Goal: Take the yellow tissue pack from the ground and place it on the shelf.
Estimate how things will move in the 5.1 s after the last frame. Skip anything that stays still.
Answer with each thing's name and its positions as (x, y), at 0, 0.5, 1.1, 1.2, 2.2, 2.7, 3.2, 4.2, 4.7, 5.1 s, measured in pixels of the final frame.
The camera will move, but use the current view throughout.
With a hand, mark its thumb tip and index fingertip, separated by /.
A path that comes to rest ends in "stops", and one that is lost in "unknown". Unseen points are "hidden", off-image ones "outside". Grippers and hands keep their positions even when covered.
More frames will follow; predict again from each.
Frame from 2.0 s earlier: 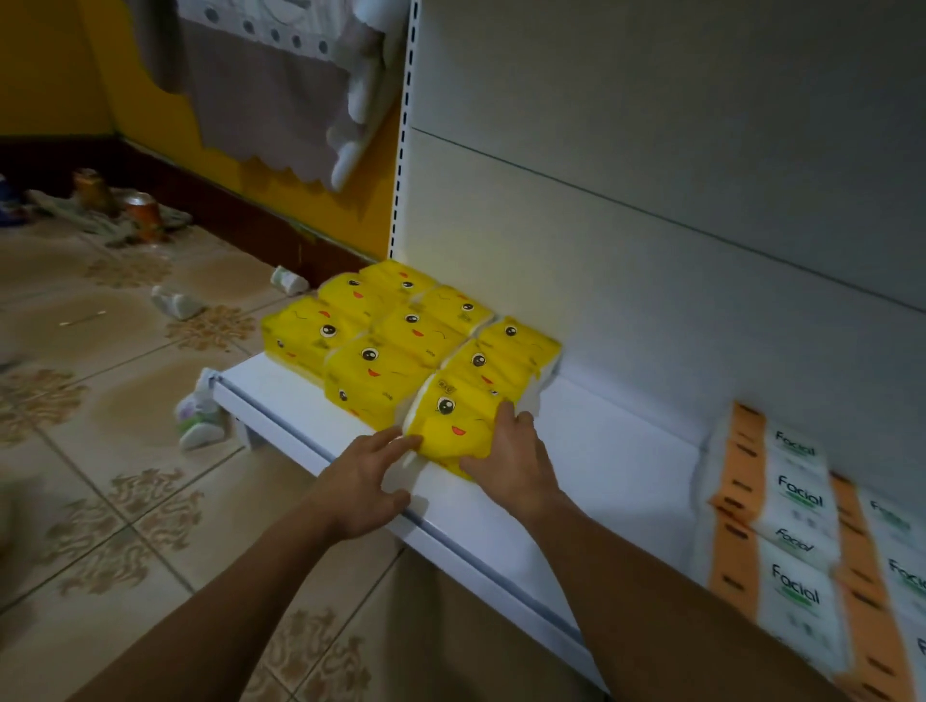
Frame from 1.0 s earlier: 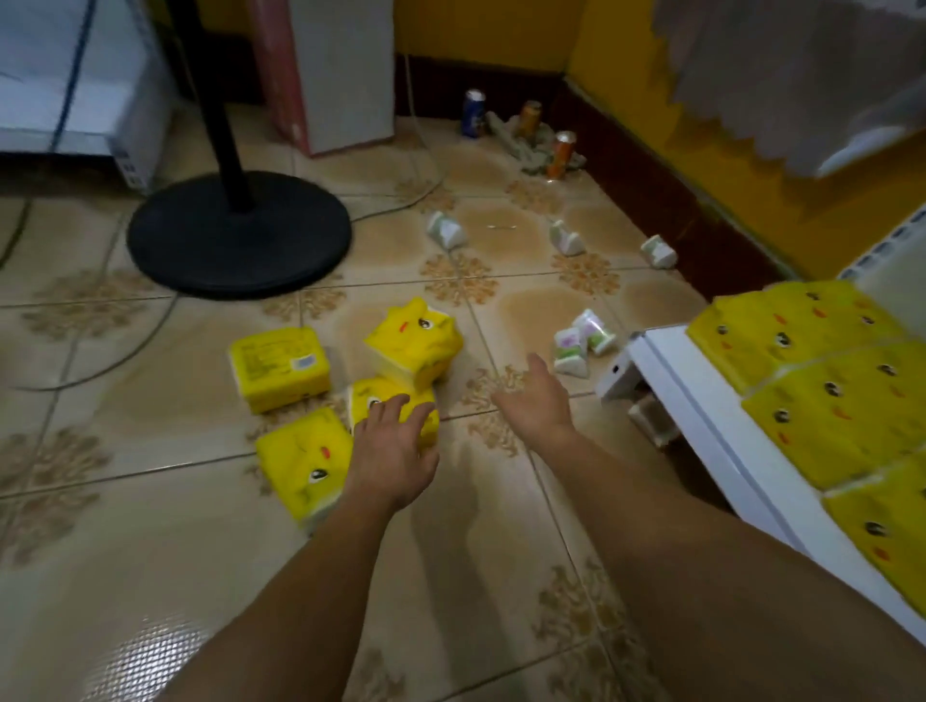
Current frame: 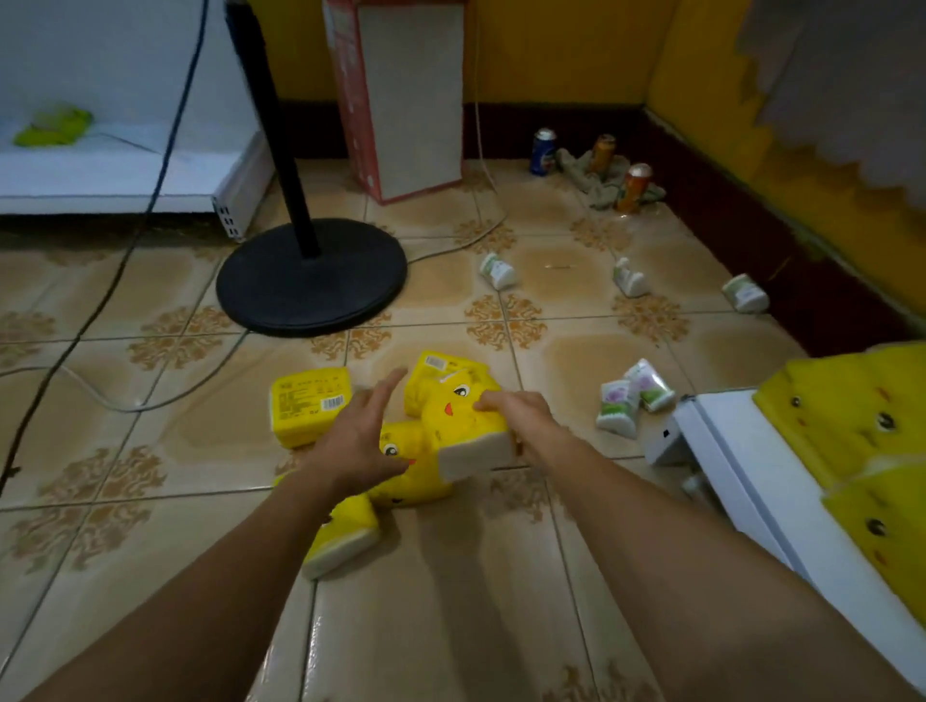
yellow tissue pack: (467, 427) (571, 409) (600, 375) (618, 364) outside outside outside hidden hidden hidden
yellow tissue pack: (434, 375) (434, 375) (434, 375) (434, 375) (434, 375) (434, 375) (434, 375) (434, 375) (447, 389) (431, 382)
left hand: (408, 464)/(400, 365) (550, 446)/(550, 341) (579, 399)/(570, 334) (602, 389)/(591, 328) (866, 468)/(870, 420) (834, 462)/(844, 402) (777, 444)/(806, 386) (411, 456)/(391, 416) (408, 476)/(399, 434) (410, 456)/(390, 404)
right hand: (470, 404)/(486, 406) (584, 381)/(586, 376) (613, 345)/(669, 308) (626, 336)/(668, 307) outside outside outside (457, 421)/(450, 371) (467, 408)/(464, 403) (455, 361)/(449, 368)

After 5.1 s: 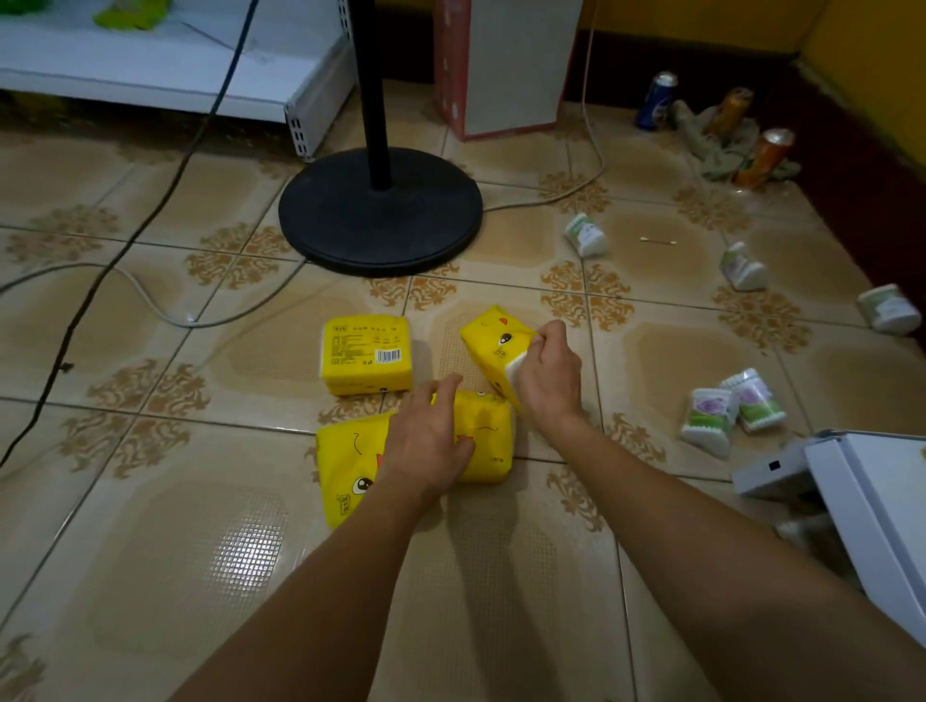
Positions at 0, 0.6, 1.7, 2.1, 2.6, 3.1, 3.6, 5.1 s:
yellow tissue pack: (501, 350) (510, 352) outside outside outside outside stops
yellow tissue pack: (476, 437) (476, 437) (476, 437) (476, 437) (476, 437) (476, 437) (476, 437) (560, 395)
left hand: (472, 434)/(456, 369) (516, 413)/(466, 309) outside outside outside (748, 527)/(737, 457) (456, 483)/(464, 425) (555, 446)/(539, 353)
right hand: (541, 334)/(532, 340) (566, 309)/(542, 311) outside outside outside outside (538, 427)/(553, 371) (556, 449)/(594, 362)

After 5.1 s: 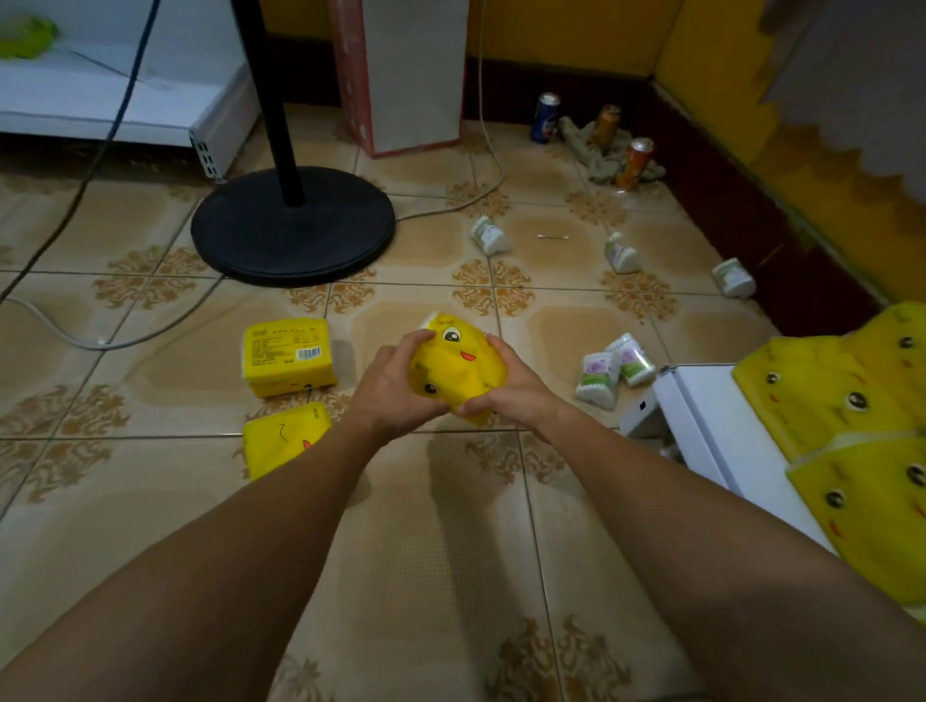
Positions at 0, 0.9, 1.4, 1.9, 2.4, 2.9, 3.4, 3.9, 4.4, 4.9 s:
yellow tissue pack: (456, 363) (783, 317) (846, 354) (837, 342) (871, 364) stops
yellow tissue pack: (287, 440) (287, 440) (287, 440) (287, 440) (287, 440) (316, 457) (320, 459) (332, 439) (446, 375) (758, 311)
left hand: (452, 404)/(433, 329) (765, 370)/(738, 290) (773, 493)/(753, 456) (725, 491)/(713, 445) (485, 425)/(490, 381) (289, 462)/(271, 420) (269, 493)/(232, 437) (298, 462)/(294, 434) (411, 413)/(404, 362) (697, 369)/(710, 279)
right hand: (456, 409)/(486, 336) (797, 362)/(889, 315) (859, 397)/outside (845, 361)/outside (594, 331)/(632, 264) (383, 401)/(373, 345) (332, 448)/(312, 403) (353, 448)/(338, 404) (431, 413)/(466, 355) (760, 367)/(847, 300)

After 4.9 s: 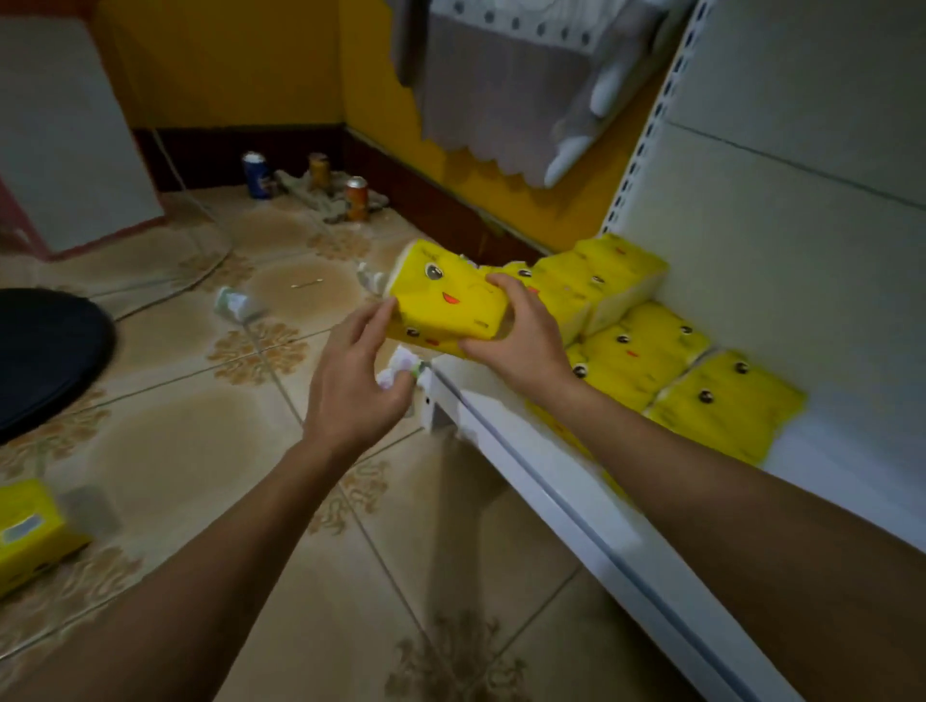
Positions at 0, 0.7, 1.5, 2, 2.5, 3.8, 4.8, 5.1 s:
yellow tissue pack: (444, 300) (698, 332) (672, 314) (667, 307) (684, 312) stops
yellow tissue pack: (35, 533) (35, 533) (35, 533) (35, 533) (35, 533) (33, 532) (357, 328) (482, 282)
left hand: (406, 363)/(391, 291) (567, 428)/(582, 396) (569, 422)/(571, 398) (533, 427)/(551, 386) (316, 456)/(331, 404) (12, 580)/outside (323, 291)/(261, 261) (502, 240)/(450, 227)
right hand: (456, 340)/(486, 273) (717, 363)/(764, 327) (708, 352)/(749, 319) (684, 338)/(707, 281) (460, 314)/(446, 237) (57, 579)/(39, 510) (367, 372)/(397, 250) (511, 328)/(550, 238)

